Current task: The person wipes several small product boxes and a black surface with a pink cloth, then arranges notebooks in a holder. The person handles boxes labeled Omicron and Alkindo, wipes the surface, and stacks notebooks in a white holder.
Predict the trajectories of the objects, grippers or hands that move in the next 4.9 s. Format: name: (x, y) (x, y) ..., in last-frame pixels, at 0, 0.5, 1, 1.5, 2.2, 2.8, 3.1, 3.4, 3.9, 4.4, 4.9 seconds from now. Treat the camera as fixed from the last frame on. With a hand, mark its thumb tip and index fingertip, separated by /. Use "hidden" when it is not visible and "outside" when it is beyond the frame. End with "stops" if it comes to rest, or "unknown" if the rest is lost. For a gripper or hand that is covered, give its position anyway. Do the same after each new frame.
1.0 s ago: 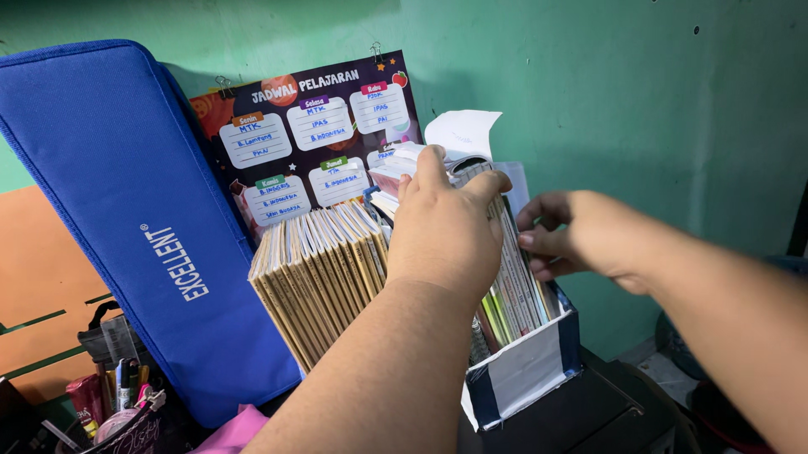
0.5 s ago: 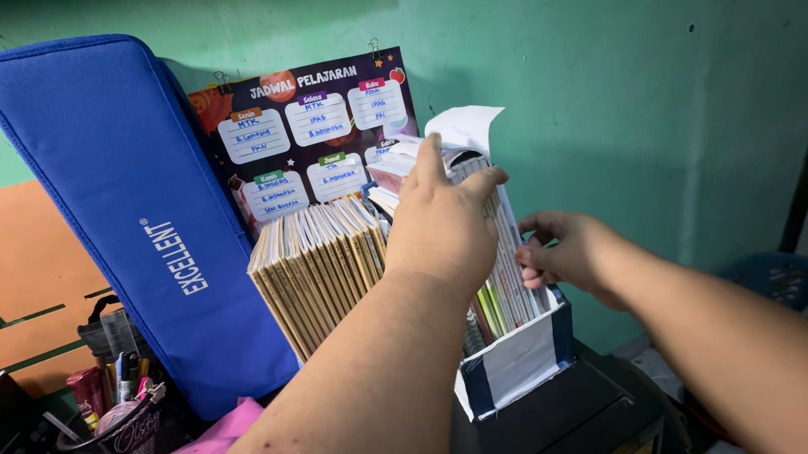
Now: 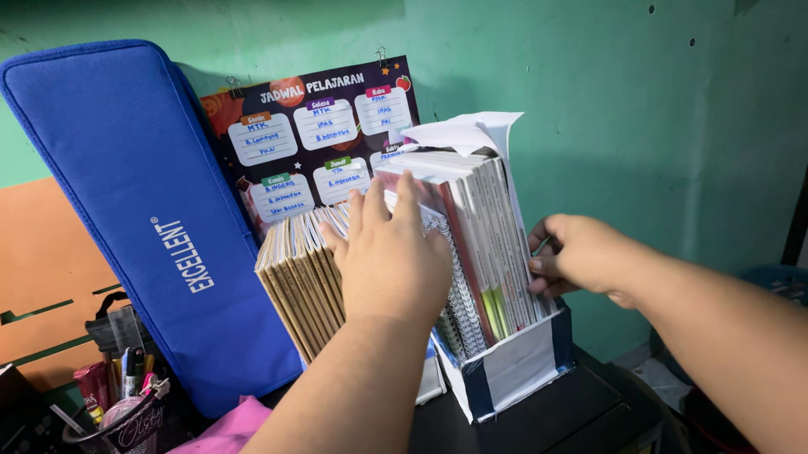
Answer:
left hand: (431, 235)/(408, 170) (435, 246)/(408, 177) (430, 257)/(414, 178) (412, 265)/(396, 204) (318, 214)/(310, 194) (334, 217)/(324, 202) (346, 213)/(336, 200) (346, 212)/(339, 202) (341, 211)/(334, 207) (322, 268)/(258, 213) (301, 346)/(269, 331)
right hand: (528, 259)/(529, 254) (502, 177)/(509, 163) (537, 136)/(534, 147) (447, 200)/(441, 168) (434, 224)/(447, 230) (329, 190)/(337, 186) (330, 186)/(340, 187) (326, 187)/(343, 183) (383, 235)/(382, 216) (478, 294)/(555, 236) (468, 289)/(540, 247)

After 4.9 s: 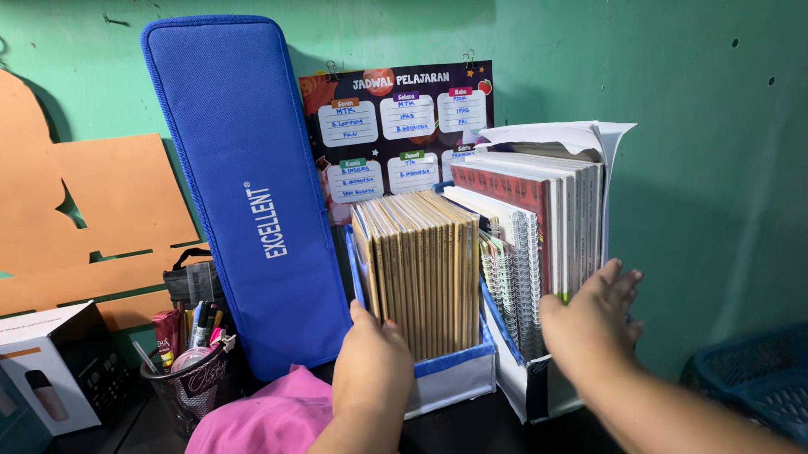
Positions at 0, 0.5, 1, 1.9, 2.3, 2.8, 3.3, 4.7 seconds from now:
pink cloth: (268, 416) (268, 416) (264, 426) (380, 399) (263, 413) (325, 442) (470, 377) (396, 407)
left hand: (387, 322)/(352, 304) (389, 362)/(374, 337) (364, 431)/(356, 384) outside outside outside outside outside/(242, 426)
right hand: (545, 293)/(624, 261) (494, 340)/(504, 284) (419, 377)/(397, 345) outside/(310, 439) outside/(194, 422) outside (446, 441)/(434, 400) outside/(310, 400)

